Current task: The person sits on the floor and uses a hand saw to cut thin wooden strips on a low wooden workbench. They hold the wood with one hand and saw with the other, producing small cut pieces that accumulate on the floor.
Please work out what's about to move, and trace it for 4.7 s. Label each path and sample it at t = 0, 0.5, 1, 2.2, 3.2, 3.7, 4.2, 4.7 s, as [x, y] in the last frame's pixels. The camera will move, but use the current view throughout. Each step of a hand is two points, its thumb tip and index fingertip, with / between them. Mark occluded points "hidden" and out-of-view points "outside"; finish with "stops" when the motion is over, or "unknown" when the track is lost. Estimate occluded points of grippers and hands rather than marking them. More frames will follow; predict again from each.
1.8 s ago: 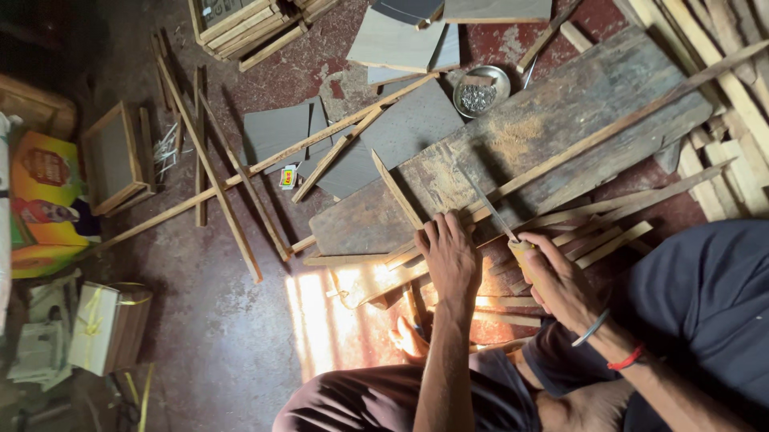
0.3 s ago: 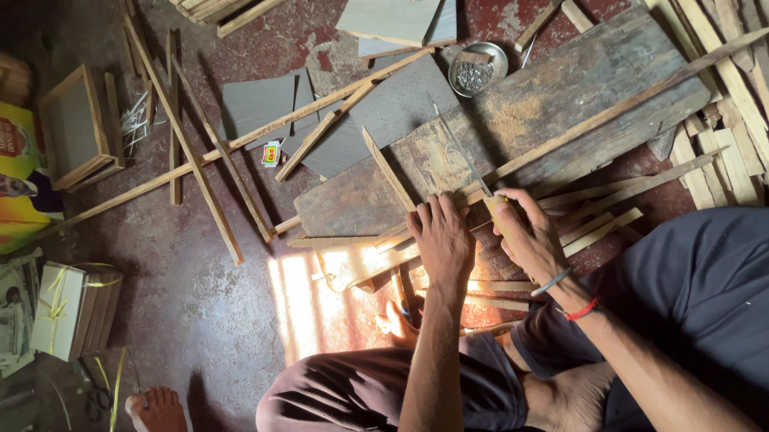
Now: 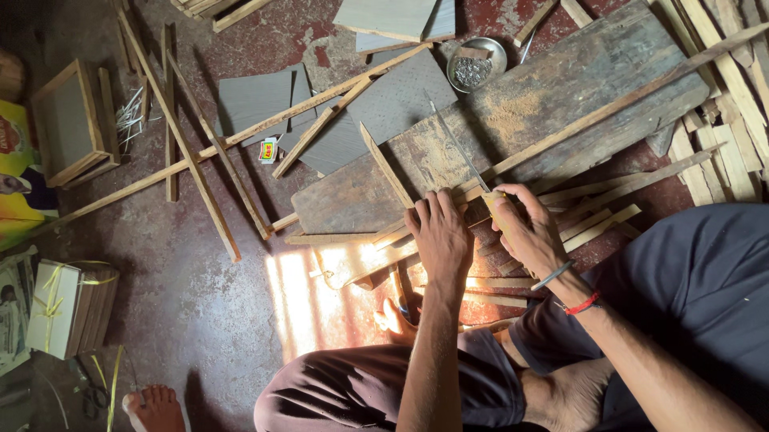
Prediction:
hand saw with wooden handle: [481, 181] [481, 184] [483, 191] [488, 196] [498, 232] [500, 227] [497, 188] [479, 189]
long thin wooden strip: [574, 126] [576, 126] [574, 129] [572, 131] [571, 124] [570, 132] [557, 147] [546, 151]
right hand: [496, 202]/[491, 192] [493, 203]/[492, 194] [492, 202]/[498, 205] [502, 213]/[509, 221] [514, 253]/[516, 259] [508, 236]/[513, 242] [512, 206]/[513, 211] [489, 202]/[495, 210]

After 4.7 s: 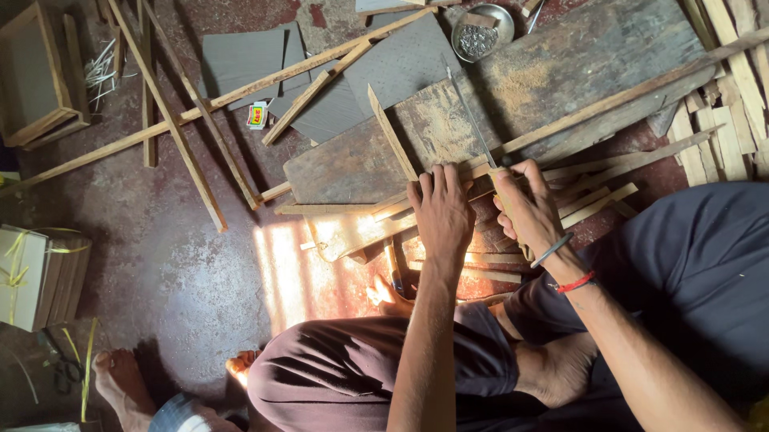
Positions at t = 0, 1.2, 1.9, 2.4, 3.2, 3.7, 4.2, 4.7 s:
hand saw with wooden handle: [490, 161] [551, 259] [581, 264] [561, 288] [558, 228] [538, 195] [476, 169] [471, 172]
long thin wooden strip: [574, 118] [608, 109] [664, 107] [611, 111] [611, 111] [565, 117] [529, 113] [531, 112]
short flat wooden piece: hidden hidden [479, 155] [366, 169] [341, 201] [326, 220] stops
left hand: [454, 190]/[450, 173] [464, 193]/[454, 170] [462, 189]/[463, 160] [373, 185]/[365, 181] [368, 175]/[311, 166] [451, 198]/[449, 178] [445, 172]/[436, 165] [440, 174]/[438, 168]
right hand: [501, 175]/[504, 183] [575, 296]/[573, 291] [611, 307]/[598, 308] [589, 320]/[580, 320] [584, 295]/[589, 270] [538, 249]/[534, 232] [481, 199]/[491, 177] [473, 199]/[485, 185]

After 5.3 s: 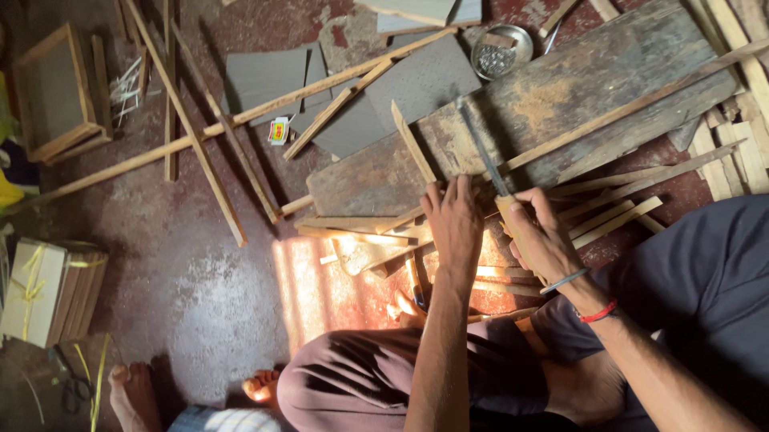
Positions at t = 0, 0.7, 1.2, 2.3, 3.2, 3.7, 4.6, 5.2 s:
hand saw with wooden handle: [500, 187] [506, 205] [501, 185] [506, 211] [514, 243] [499, 178] [502, 194] [528, 241]
long thin wooden strip: [577, 133] [597, 133] [593, 131] [576, 143] [590, 169] [581, 124] [596, 151] [598, 145]
left hand: [466, 191]/[469, 183] [468, 200]/[470, 188] [474, 210]/[468, 182] [465, 204]/[462, 180] [478, 217]/[462, 182] [480, 224]/[466, 190] [475, 208]/[471, 193] [469, 205]/[465, 181]
right hand: [513, 211]/[511, 209] [510, 205]/[510, 219] [512, 205]/[510, 221] [523, 232]/[523, 235] [504, 180]/[507, 191] [513, 211]/[515, 220] [524, 214]/[522, 228] [530, 227]/[527, 236]

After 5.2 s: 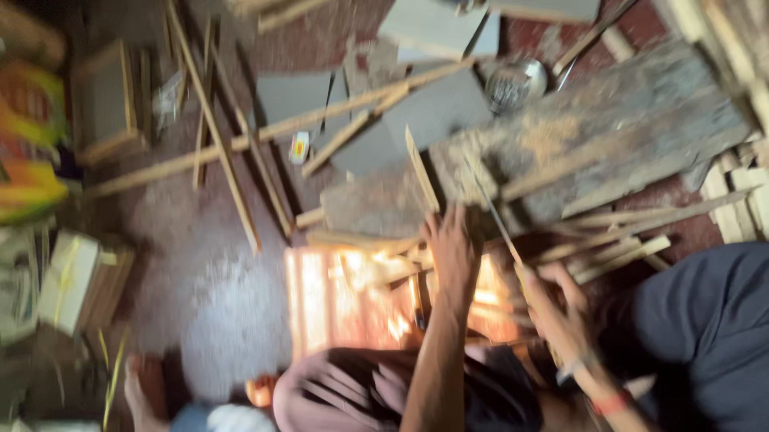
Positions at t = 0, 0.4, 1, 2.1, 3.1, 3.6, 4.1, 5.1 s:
hand saw with wooden handle: [513, 252] [510, 253] [479, 204] [467, 177] [476, 211] [463, 188] [489, 249] [477, 226]
long thin wooden strip: [571, 162] [563, 137] [556, 151] [545, 135] [548, 147] [546, 152] [551, 163] [550, 160]
left hand: [461, 216]/[456, 193] [455, 201]/[451, 198] [457, 215]/[451, 202] [457, 229]/[450, 200] [459, 217]/[452, 201] [455, 238]/[452, 211] [446, 221]/[440, 185] [441, 210]/[440, 191]
right hand: [514, 239]/[514, 247] [536, 283]/[529, 274] [486, 215]/[487, 229] [498, 235]/[503, 246] [491, 231]/[495, 241] [479, 214]/[485, 220] [487, 237]/[488, 243] [481, 228]/[478, 227]

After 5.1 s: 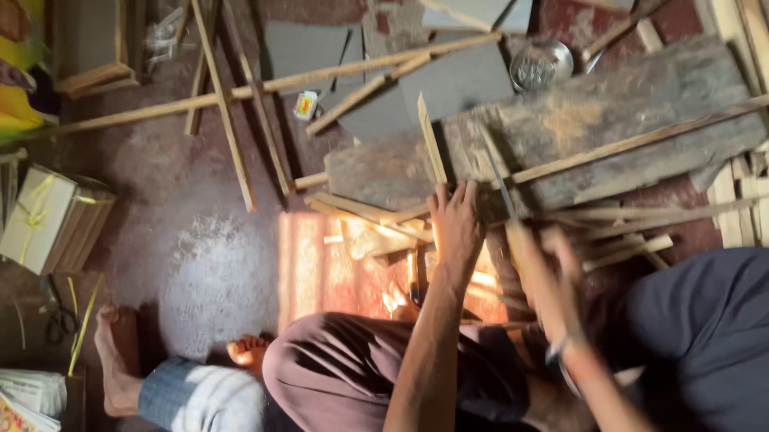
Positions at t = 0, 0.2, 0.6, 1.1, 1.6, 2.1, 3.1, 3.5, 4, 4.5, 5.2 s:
hand saw with wooden handle: [511, 212] [511, 207] [516, 226] [515, 224] [503, 193] [512, 231] [508, 207] [499, 170] [522, 235] [509, 223] [511, 211]
long thin wooden strip: [585, 157] [585, 145] [590, 168] [587, 158] [584, 167] [578, 148] [584, 155] [579, 143] [585, 182] [580, 161] [586, 174]
left hand: [462, 195]/[465, 174] [471, 208]/[473, 178] [460, 198]/[468, 169] [470, 215]/[474, 190] [468, 210]/[470, 189] [462, 195]/[464, 170] [463, 214]/[463, 178] [472, 215]/[470, 187] [463, 209]/[472, 175] [470, 216]/[468, 194] [465, 200]/[466, 183]
right hand: [516, 215]/[509, 215] [523, 221]/[521, 222] [519, 212]/[518, 224] [524, 249]/[521, 255] [515, 213]/[517, 227] [518, 231]/[520, 244] [523, 232]/[519, 235] [519, 230]/[519, 241] [524, 219]/[515, 222] [523, 242]/[517, 247] [517, 226]/[513, 230]

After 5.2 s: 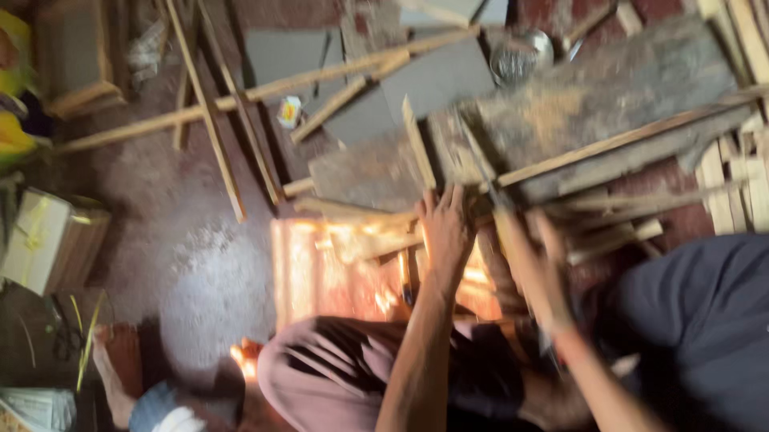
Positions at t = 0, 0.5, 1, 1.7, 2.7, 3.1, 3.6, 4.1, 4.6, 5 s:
hand saw with wooden handle: [496, 198] [498, 221] [493, 181] [497, 196] [502, 219] [504, 216] [488, 208] [480, 170] [487, 192] [502, 212]
long thin wooden strip: [573, 155] [562, 142] [574, 158] [562, 130] [566, 142] [567, 135] [556, 184] [548, 148] [545, 137] [544, 124]
left hand: [455, 189]/[454, 172] [456, 196]/[456, 177] [455, 213]/[458, 190] [458, 201]/[456, 174] [462, 188]/[449, 168] [434, 157]/[398, 143] [432, 173]/[402, 132] [433, 175]/[397, 134] [430, 161]/[389, 124] [424, 164]/[387, 129]
right hand: [502, 212]/[500, 217] [505, 233]/[502, 238] [504, 207]/[506, 225] [509, 200]/[510, 208] [520, 241]/[522, 250] [521, 238]/[519, 247] [494, 205]/[492, 216] [493, 198]/[494, 212] [493, 200]/[492, 203] [515, 229]/[518, 240]

